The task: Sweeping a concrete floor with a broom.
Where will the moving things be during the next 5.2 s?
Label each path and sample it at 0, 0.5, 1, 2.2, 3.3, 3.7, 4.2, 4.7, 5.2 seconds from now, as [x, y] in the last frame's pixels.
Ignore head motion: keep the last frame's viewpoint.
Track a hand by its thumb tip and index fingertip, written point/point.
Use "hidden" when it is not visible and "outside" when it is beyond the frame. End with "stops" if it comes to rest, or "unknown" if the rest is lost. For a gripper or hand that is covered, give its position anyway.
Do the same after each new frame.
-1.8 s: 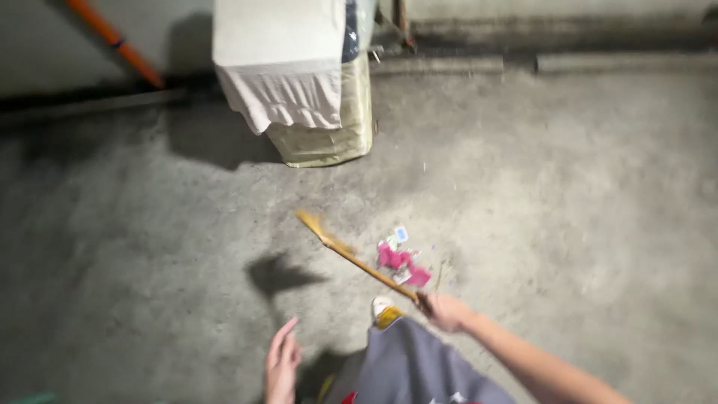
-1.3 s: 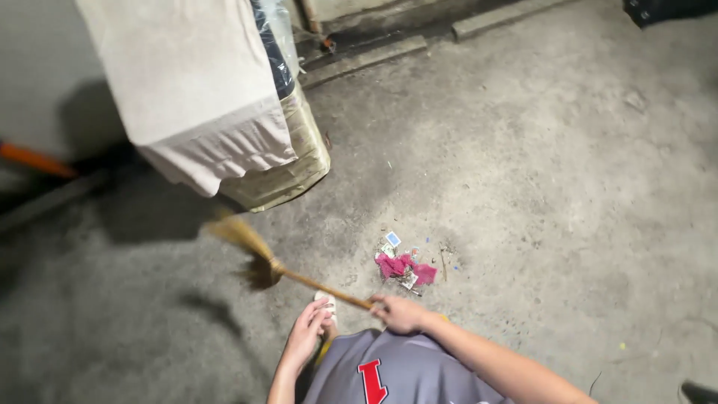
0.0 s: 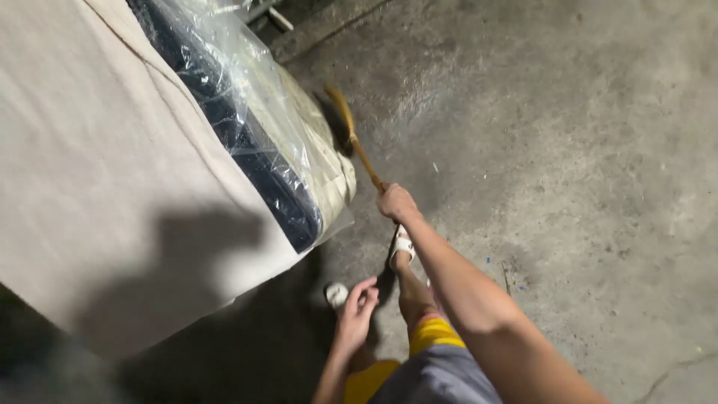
straw broom with wooden handle: [356, 144] [337, 145] [327, 116] [375, 244] outside [449, 330] [543, 336] [466, 290] outside
pile of litter with pink scraps and cards: [464, 294] [464, 294] [464, 294] [464, 294] [464, 294] [464, 294] [574, 295] [554, 276] [554, 276]
left hand: [374, 295]/[374, 282] [360, 277]/[363, 268] [336, 287]/[339, 276] [336, 297]/[342, 285] [430, 377]/[435, 359] [439, 329]/[445, 318] [454, 327]/[456, 318] [433, 316]/[429, 308] outside/[511, 402]
right hand: [381, 189]/[381, 189] [366, 212]/[366, 201] [341, 198]/[345, 187] [370, 323]/[373, 312] outside [434, 323]/[432, 325] [464, 357]/[454, 353] [450, 331]/[451, 324] outside

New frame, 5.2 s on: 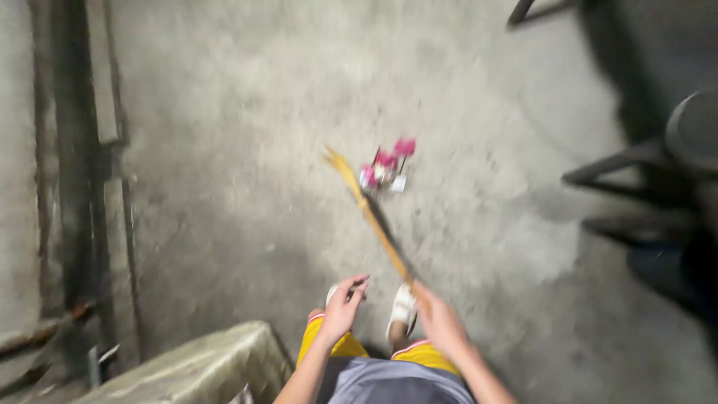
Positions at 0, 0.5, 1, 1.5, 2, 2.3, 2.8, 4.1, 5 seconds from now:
straw broom with wooden handle: [369, 215] [378, 239] [382, 203] [373, 163] [354, 155] [398, 163] [439, 233] [423, 215] [381, 126]
pile of litter with pink scraps and cards: [386, 169] [386, 169] [386, 169] [386, 169] [386, 169] [386, 169] [386, 169] [386, 169] [377, 114]
left hand: [365, 286]/[367, 274] [405, 282]/[395, 248] [348, 252]/[350, 222] [296, 233]/[306, 213] [332, 228]/[339, 213] [357, 252]/[362, 239] [388, 301]/[396, 285] [373, 203]/[372, 207] [345, 167]/[349, 167]
right hand: [420, 301]/[419, 279] [454, 346]/[451, 315] [427, 307]/[432, 286] [371, 293]/[373, 298] [344, 297]/[345, 298] [386, 312]/[389, 319] [420, 350]/[424, 345] [403, 291]/[408, 287] [380, 158]/[377, 167]

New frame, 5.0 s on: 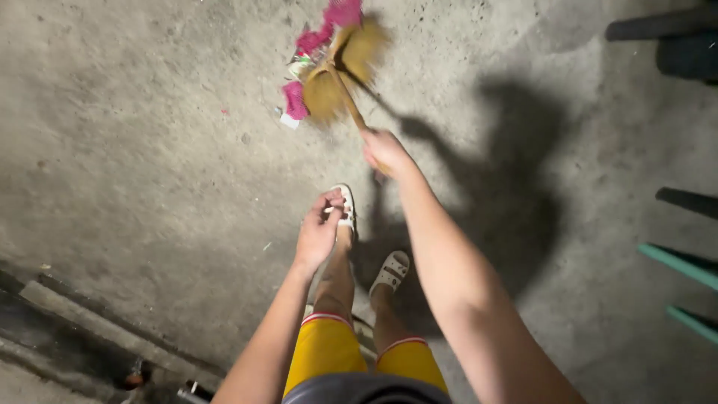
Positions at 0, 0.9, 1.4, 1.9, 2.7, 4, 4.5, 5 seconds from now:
straw broom with wooden handle: [340, 85] [354, 159] [380, 124] [527, 144] [384, 146] [287, 128] [283, 170] [193, 53]
pile of litter with pink scraps and cards: [315, 56] [311, 63] [330, 50] outside stops
left hand: [340, 213]/[341, 201] [310, 236]/[316, 222] [352, 229]/[358, 220] [442, 211]/[444, 200] [420, 235]/[419, 225] [376, 232]/[377, 221] [308, 237]/[315, 230] [255, 240]/[261, 231]
right hand: [366, 141]/[367, 156] [330, 178]/[328, 180] [464, 233]/[454, 222] [505, 174]/[510, 177] [472, 255]/[461, 234] [403, 219]/[390, 186] [322, 153]/[320, 157] [300, 169]/[308, 150]

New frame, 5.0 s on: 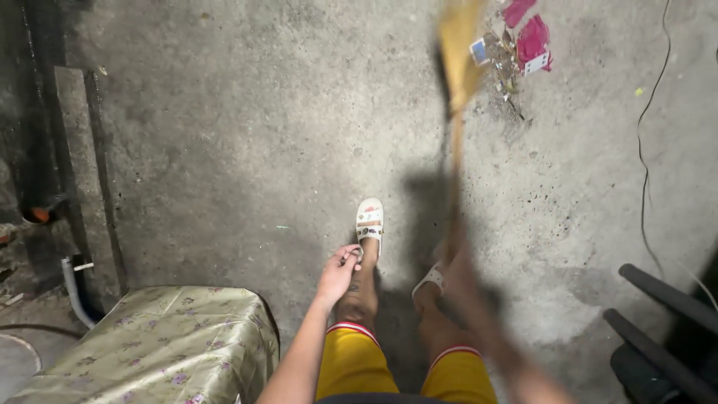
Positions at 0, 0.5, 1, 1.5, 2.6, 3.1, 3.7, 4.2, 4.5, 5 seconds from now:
straw broom with wooden handle: [458, 121] [331, 203] [536, 48] [485, 322] [481, 270] [556, 1] [533, 310] [553, 90] [505, 120] [467, 115]
left hand: [354, 253]/[358, 247] [332, 268]/[333, 267] [436, 209]/[431, 226] [484, 167]/[474, 174] [466, 80]/[452, 91] [441, 65]/[432, 81] [493, 104]/[488, 101] [489, 160]/[493, 156] [463, 200]/[461, 200] [424, 232]/[421, 228]
right hand: [444, 249]/[453, 239] [389, 220]/[389, 203] [537, 155]/[544, 138] [476, 362]/[484, 356] [457, 331]/[457, 337] [546, 69]/[536, 79] [506, 371]/[508, 375] [543, 145]/[535, 158] [517, 258]/[522, 238] [511, 150]/[505, 141]

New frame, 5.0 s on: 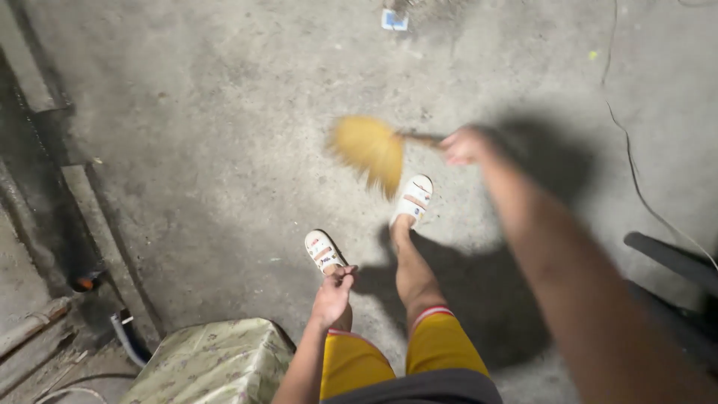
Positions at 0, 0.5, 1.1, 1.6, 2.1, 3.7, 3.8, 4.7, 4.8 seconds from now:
straw broom with wooden handle: [397, 139] [310, 155] [322, 84] [156, 190] [289, 53] outside outside [359, 210] [368, 220]
left hand: [350, 277]/[353, 270] [306, 265]/[314, 258] [243, 262]/[252, 255] [219, 237]/[219, 229] [226, 191]/[236, 181] [144, 109]/[156, 111] [184, 117]/[194, 120] [284, 28]/[293, 33] [286, 17]/[296, 26]
right hand: [446, 164]/[442, 154] [327, 301]/[325, 276] [363, 129]/[369, 122] [206, 275]/[206, 246] [344, 72]/[345, 72] [118, 85]/[178, 85] [78, 97]/[115, 79] unknown

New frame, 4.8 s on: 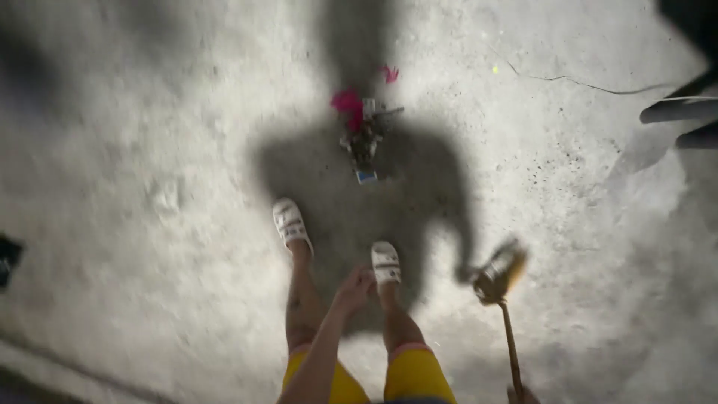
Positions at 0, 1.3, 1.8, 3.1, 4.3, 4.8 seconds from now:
straw broom with wooden handle: [504, 307] [440, 226] [335, 106] [493, 78] [401, 180] [242, 18]
pile of litter with pink scraps and cards: [360, 131] [360, 131] [316, 71] [311, 81] [311, 81] outside
left hand: [370, 279]/[369, 271] [271, 208]/[277, 208] [270, 195]/[271, 184] [380, 164]/[375, 163] [236, 110]/[240, 104] [199, 94]/[211, 91]
right hand: [493, 368]/[499, 374] [425, 270]/[429, 273] [360, 163]/[361, 166] [541, 175]/[543, 161] [389, 247]/[395, 232] [246, 49]/[245, 58]

